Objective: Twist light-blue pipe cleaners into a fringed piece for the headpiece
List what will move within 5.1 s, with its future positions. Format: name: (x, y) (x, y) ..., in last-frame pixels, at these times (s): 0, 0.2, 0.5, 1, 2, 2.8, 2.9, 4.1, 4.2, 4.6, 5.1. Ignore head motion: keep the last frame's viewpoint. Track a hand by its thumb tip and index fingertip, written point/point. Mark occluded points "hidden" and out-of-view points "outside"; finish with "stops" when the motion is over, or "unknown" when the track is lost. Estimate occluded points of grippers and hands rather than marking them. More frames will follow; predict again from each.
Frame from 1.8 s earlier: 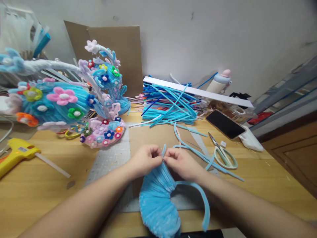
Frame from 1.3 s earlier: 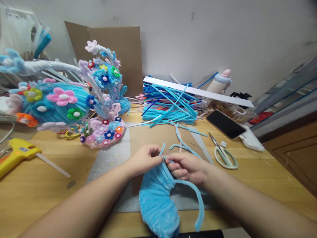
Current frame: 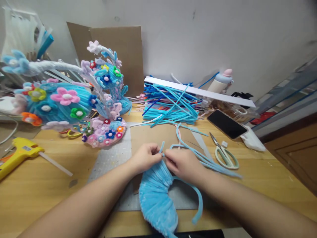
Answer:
light-blue fringed pipe-cleaner piece: (157, 197) (156, 196) (157, 198) (159, 196) (137, 177) (133, 174) (135, 172) (147, 177) stops
long light-blue pipe cleaner: (198, 154) (198, 154) (198, 154) (198, 154) (217, 148) (224, 143) (225, 143) (273, 164) (296, 212) (269, 225) outside
left hand: (163, 157)/(162, 159) (164, 157)/(163, 160) (163, 159)/(162, 160) (167, 157)/(164, 160) (158, 147)/(155, 151) (155, 146)/(154, 147) (154, 144)/(153, 145) (232, 207)/(228, 192) (233, 198)/(227, 190) (222, 201)/(221, 195) (243, 167)/(231, 168)
right hand: (166, 161)/(171, 164) (167, 157)/(167, 163) (166, 161)/(172, 163) (169, 155)/(169, 161) (185, 149)/(184, 151) (189, 147)/(190, 142) (188, 143)/(184, 139) (264, 166)/(249, 158) (256, 166)/(245, 160) (246, 166)/(242, 162) (236, 165)/(230, 163)

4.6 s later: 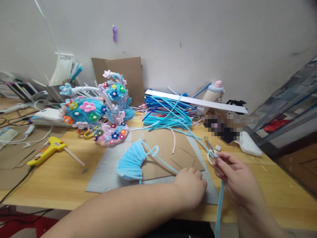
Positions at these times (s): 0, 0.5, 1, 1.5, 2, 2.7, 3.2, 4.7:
long light-blue pipe cleaner: (221, 198) (201, 198) (195, 196) (192, 194) (188, 193) (198, 199) (200, 205) (207, 215)
left hand: (202, 192)/(202, 188) (197, 152)/(191, 154) (190, 151)/(185, 151) (185, 155)/(185, 157) (181, 157)/(184, 159) (176, 166)/(189, 163) (173, 171)/(174, 174) (173, 189)/(173, 190)
right hand: (216, 159)/(216, 157) (196, 153)/(195, 152) (189, 152)/(187, 154) (188, 154)/(186, 159) (187, 154)/(185, 161) (182, 161)/(184, 168) (178, 171)/(182, 177) (177, 188)/(183, 192)

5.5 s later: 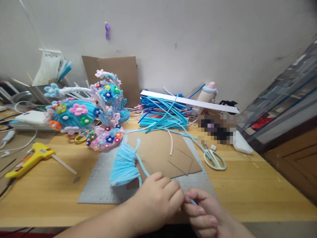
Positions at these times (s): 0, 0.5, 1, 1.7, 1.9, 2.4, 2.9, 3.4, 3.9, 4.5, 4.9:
light-blue fringed pipe-cleaner piece: (124, 165) (124, 165) (124, 165) (124, 165) (124, 165) (124, 165) (124, 165) (124, 165) (118, 162) (126, 163) (123, 166)
long light-blue pipe cleaner: (193, 202) (183, 202) (192, 208) (192, 210) (197, 210) (192, 209) (180, 192) (170, 194) (165, 191) (170, 186) (169, 190)
small brown cardboard square: (180, 159) (180, 159) (180, 159) (180, 159) (180, 159) (180, 159) (180, 159) (180, 158) (175, 157) (158, 150) (157, 153)
left hand: (180, 201)/(178, 200) (177, 200)/(177, 203) (186, 210)/(183, 206) (176, 205)/(178, 203) (181, 212)/(180, 206) (179, 208)/(177, 205) (176, 202)/(174, 200) (112, 147)/(112, 144) (140, 146)/(139, 149) (147, 145)/(147, 147) (147, 147)/(147, 150)
right hand: (187, 196)/(193, 205) (187, 201)/(193, 209) (184, 199)/(189, 210) (186, 198)/(188, 208) (193, 204)/(199, 211) (185, 200)/(189, 209) (181, 201)/(184, 212) (182, 166)/(183, 148) (177, 148)/(176, 151) (163, 146)/(163, 146) (162, 149)/(162, 148)

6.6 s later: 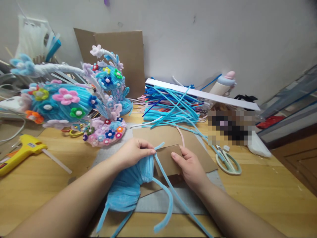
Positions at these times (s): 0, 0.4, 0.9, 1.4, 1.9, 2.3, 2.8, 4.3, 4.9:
light-blue fringed pipe-cleaner piece: (128, 185) (125, 187) (126, 187) (126, 186) (125, 190) (123, 194) (125, 187) (120, 186) (118, 186)
long light-blue pipe cleaner: (179, 199) (178, 196) (179, 197) (179, 200) (180, 200) (180, 202) (180, 197) (193, 203) (192, 201)
small brown cardboard square: (168, 161) (168, 158) (167, 160) (168, 160) (167, 161) (162, 168) (164, 153) (159, 149) (158, 152)
left hand: (157, 151)/(155, 155) (155, 152)/(152, 155) (156, 152)/(155, 156) (156, 152)/(153, 153) (156, 155)/(155, 157) (156, 158)/(153, 161) (151, 150)/(149, 154) (148, 148)/(146, 151) (146, 148)/(145, 151)
right hand: (172, 153)/(167, 147) (177, 148)/(174, 140) (168, 152)/(166, 147) (171, 151)/(168, 147) (169, 153)/(167, 150) (167, 157)/(160, 150) (170, 160)/(171, 165) (156, 176)/(159, 187) (158, 172)/(157, 179)

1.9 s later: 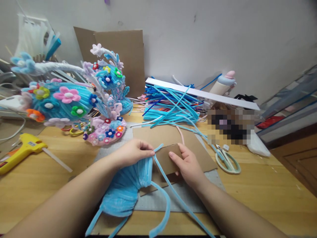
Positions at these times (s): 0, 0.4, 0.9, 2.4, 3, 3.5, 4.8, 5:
light-blue fringed pipe-cleaner piece: (125, 188) (123, 191) (126, 185) (124, 182) (123, 181) (113, 199) (121, 193) (122, 188)
long light-blue pipe cleaner: (179, 198) (179, 201) (180, 196) (188, 205) (187, 203) (200, 213) (189, 155) (198, 173)
small brown cardboard square: (167, 160) (163, 166) (164, 151) (160, 148) (160, 150) (171, 191) (163, 160) (161, 154)
left hand: (156, 154)/(155, 156) (156, 157)/(153, 160) (151, 149)/(149, 153) (148, 147)/(146, 150) (147, 147)/(146, 150) (153, 174)/(151, 175) (153, 158)/(150, 162) (150, 152)/(148, 156)
right hand: (169, 152)/(167, 149) (167, 156)/(160, 149) (170, 159)/(171, 164) (156, 175)/(159, 185) (158, 171)/(157, 178) (159, 180)/(163, 180) (160, 174)/(155, 173) (162, 176)/(157, 176)

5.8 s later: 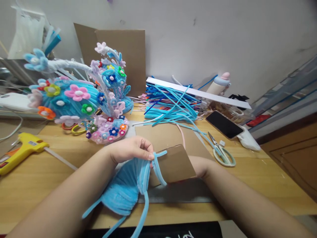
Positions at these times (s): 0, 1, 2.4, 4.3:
light-blue fringed pipe-cleaner piece: (125, 186) (129, 177) (128, 177) (122, 192)
long light-blue pipe cleaner: (159, 173) (158, 160) (231, 181) (155, 185)
small brown cardboard square: (176, 165) (171, 148) (165, 152) (174, 183)
left hand: (155, 159)/(152, 161) (157, 147)/(153, 150) (154, 146)/(152, 148) (156, 166)/(154, 167)
right hand: (175, 187)/(167, 183) (179, 156)/(169, 145) (167, 154)/(162, 147) (160, 166)/(162, 170)

